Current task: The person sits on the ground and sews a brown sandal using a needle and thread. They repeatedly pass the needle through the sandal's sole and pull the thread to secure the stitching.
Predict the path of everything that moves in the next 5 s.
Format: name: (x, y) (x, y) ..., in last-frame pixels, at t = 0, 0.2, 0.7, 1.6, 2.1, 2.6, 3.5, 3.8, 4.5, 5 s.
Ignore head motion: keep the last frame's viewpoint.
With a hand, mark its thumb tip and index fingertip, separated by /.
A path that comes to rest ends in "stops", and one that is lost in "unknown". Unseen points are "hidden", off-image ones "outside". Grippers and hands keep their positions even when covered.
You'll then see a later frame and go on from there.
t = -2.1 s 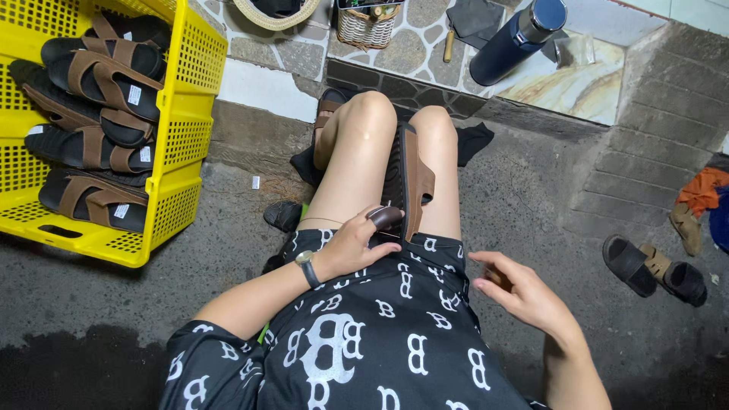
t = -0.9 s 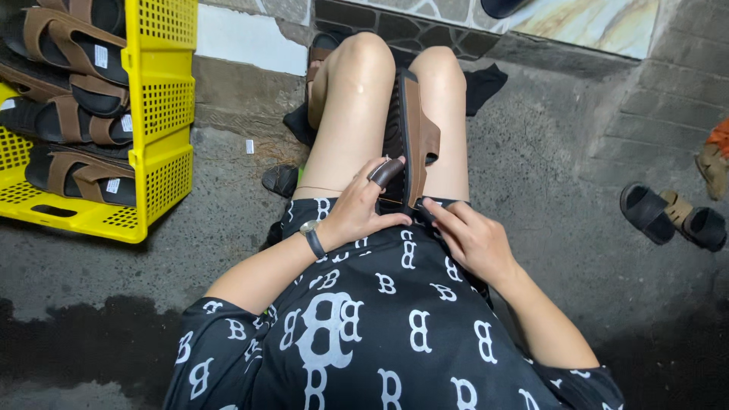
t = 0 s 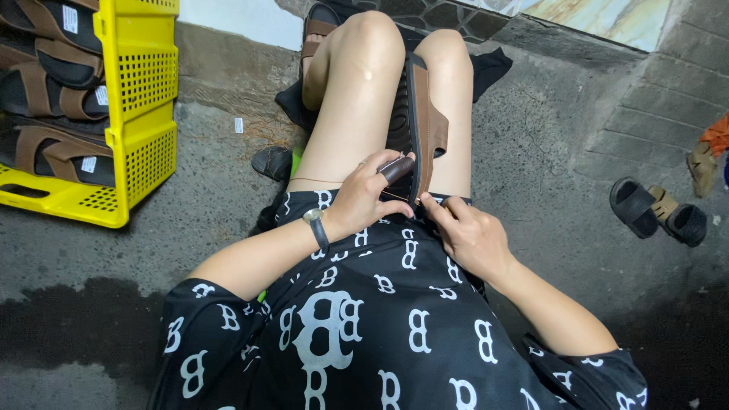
sewing awl with wooden handle: hidden hidden hidden hidden hidden (446, 217) (452, 223) (448, 227) (438, 236) (452, 223)
tan sewing thread: (316, 180) (313, 180) (346, 186) (404, 196) hidden hidden hidden (557, 221) (417, 214) (313, 185)
left hand: (413, 214)/(407, 164) (413, 212)/(407, 164) (406, 224)/(378, 214) (395, 202)/(393, 163) (424, 208)/(414, 194) (423, 225)/(415, 216) (452, 243)/(441, 226) (406, 209)/(396, 175) (399, 184)/(402, 200) (400, 212)/(386, 198)
right hand: (439, 217)/(424, 199) (421, 209)/(417, 195) (418, 212)/(426, 205) (415, 216)/(419, 199) (448, 228)/(427, 205) (431, 225)/(437, 201) (450, 253)/(446, 251) (661, 240)/(701, 239) (425, 232)/(419, 228) (431, 218)/(425, 217)

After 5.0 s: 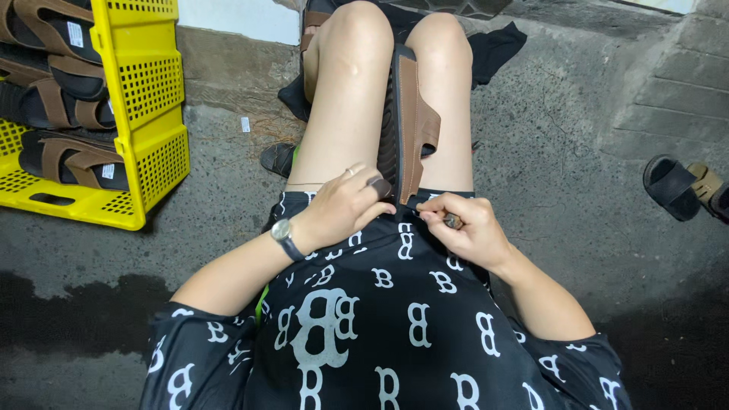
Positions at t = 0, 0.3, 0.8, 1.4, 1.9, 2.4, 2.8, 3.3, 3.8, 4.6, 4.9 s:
sewing awl with wooden handle: (449, 219) (441, 209) (448, 200) (447, 202) hidden hidden hidden (428, 194) (437, 200) (453, 212) (454, 206)
tan sewing thread: (305, 184) (303, 181) (324, 148) (322, 152) (320, 153) (309, 185) (301, 187) (308, 186) (415, 208) (347, 195) (302, 183)
left hand: (395, 209)/(381, 194) (398, 208)/(373, 181) (405, 212)/(399, 160) (409, 203)/(404, 162) (407, 203)/(382, 182) (406, 202)/(398, 176) (419, 207)/(406, 197) (408, 221)/(386, 221) (412, 226)/(389, 206) (346, 155)/(388, 162) (393, 197)/(387, 192)
right hand: (427, 214)/(421, 213) (420, 204)/(415, 201) (440, 210)/(420, 190) (442, 212)/(420, 192) (420, 206)/(425, 195) (419, 206)/(423, 190) (447, 220)/(425, 198) (438, 211)/(429, 201) (603, 175)/(613, 177) (432, 211)/(426, 211) (430, 207)/(424, 208)

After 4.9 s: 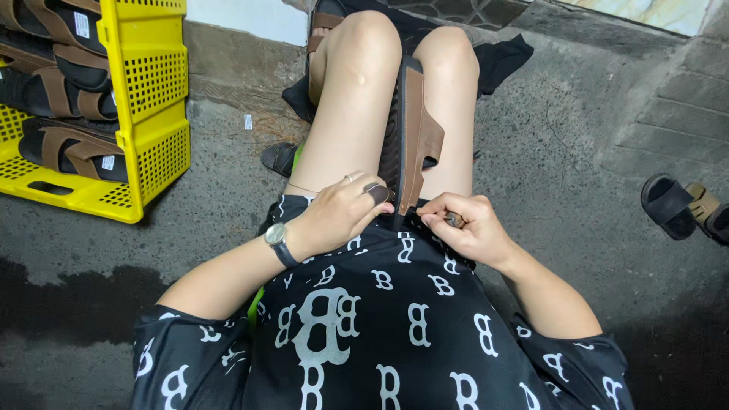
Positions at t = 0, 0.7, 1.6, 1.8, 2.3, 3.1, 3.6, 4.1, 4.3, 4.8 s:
brown sandal with black sole: (410, 137) (409, 139) (417, 131) (418, 129) (413, 151) (413, 158) (412, 146) stops
sewing awl with wooden handle: (450, 218) (432, 212) hidden hidden hidden hidden (447, 231) (440, 229) (437, 228) (430, 226)
tan sewing thread: (301, 188) (357, 181) (314, 172) (315, 171) (316, 175) (394, 220) (405, 225) (417, 231) (415, 230) (410, 228)
left hand: (390, 206)/(384, 200) (331, 139)/(326, 111) (407, 213)/(403, 165) (405, 210)/(403, 165) (399, 225)/(378, 204) (391, 230)/(386, 215) (410, 225)/(396, 231) (403, 240)/(383, 242) (403, 233)/(380, 238) (402, 235)/(392, 234)
right hand: (426, 217)/(420, 218) (432, 220)/(425, 193) (440, 216)/(424, 200) (418, 208)/(412, 193) (416, 227)/(421, 219) (410, 237)/(408, 223) (451, 256)/(425, 235) (507, 205)/(502, 205) (582, 184)/(575, 181) (443, 231)/(439, 225)

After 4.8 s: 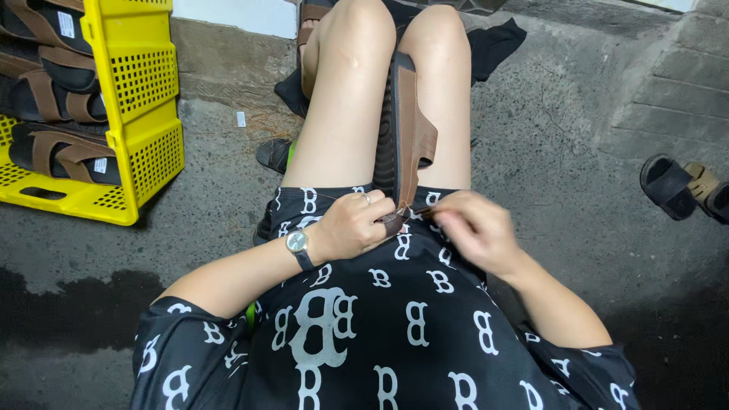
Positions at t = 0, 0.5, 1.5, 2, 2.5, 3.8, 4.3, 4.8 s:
sewing awl with wooden handle: (426, 212) (441, 201) hidden hidden hidden (464, 209) (451, 210) (439, 211)
tan sewing thread: (407, 214) (418, 209) (378, 186) (312, 151) (311, 160) hidden hidden (406, 195)
left hand: (399, 221)/(388, 221) (390, 206)/(365, 212) (326, 129)/(305, 140) (392, 201)/(388, 165) (400, 205)/(395, 172) (421, 207)/(415, 201) (409, 224)/(393, 218) (393, 199)/(370, 212)
right hand: (440, 216)/(436, 210) (440, 219)/(439, 183) (433, 204)/(414, 189) (428, 202)/(409, 187) (429, 207)/(410, 191) (464, 226)/(438, 209) (509, 168)/(504, 168) (424, 216)/(417, 194)

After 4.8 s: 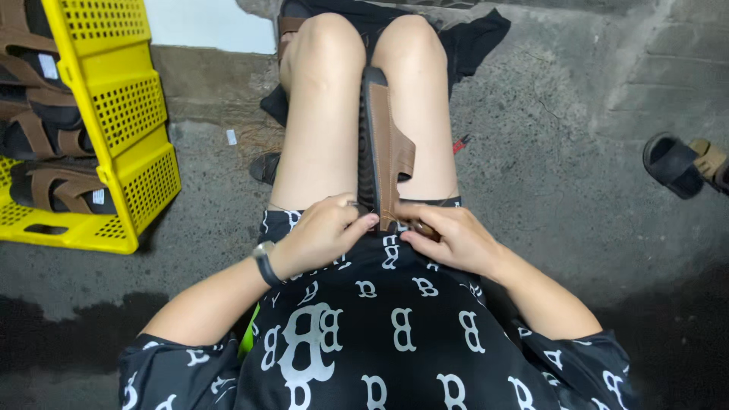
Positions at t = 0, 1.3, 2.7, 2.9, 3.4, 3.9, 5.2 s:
sewing awl with wooden handle: (423, 229) hidden hidden hidden (409, 219) hidden hidden
tan sewing thread: (390, 214) (295, 175) (387, 211) (388, 213) (393, 218) (402, 209) (294, 176)
left hand: (376, 219)/(355, 232) (377, 219)/(373, 181) (381, 222)/(379, 187) (403, 216)/(391, 203) (379, 226)/(365, 237) (383, 218)/(357, 218) (380, 211)/(367, 165)
right hand: (408, 235)/(399, 213) (414, 216)/(398, 202) (403, 220)/(399, 203) (428, 224)/(406, 206) (416, 227)/(412, 223) (446, 212)/(428, 180) (415, 212)/(399, 193)

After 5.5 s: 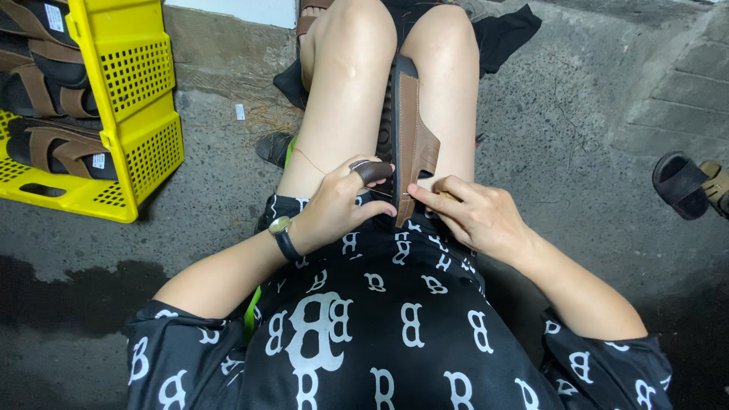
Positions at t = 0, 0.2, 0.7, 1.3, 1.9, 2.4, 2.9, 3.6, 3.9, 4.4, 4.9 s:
sewing awl with wooden handle: hidden hidden hidden hidden (432, 221) (445, 222) (456, 223) (441, 213) hidden hidden hidden
tan sewing thread: (310, 161) (309, 164) (314, 170) (401, 201) (476, 185) (571, 165) (437, 171) (295, 179) (359, 176) (316, 160) (395, 204)
left hand: (398, 210)/(394, 169) (397, 212)/(396, 173) (407, 212)/(393, 173) (399, 217)/(401, 186) (405, 218)/(387, 225) (407, 247)/(377, 223) (373, 158)/(390, 162) (395, 209)/(365, 188) (337, 144)/(330, 123) (403, 208)/(395, 175) (405, 231)/(379, 212)
right hand: (434, 209)/(416, 193) (438, 213)/(417, 200) (422, 213)/(424, 205) (418, 221)/(414, 202) (441, 245)/(419, 237) (696, 132)/(702, 126) (437, 225)/(429, 217) (421, 209)/(414, 204) (434, 203)/(417, 193) (443, 209)/(423, 198) (422, 218)/(427, 205)

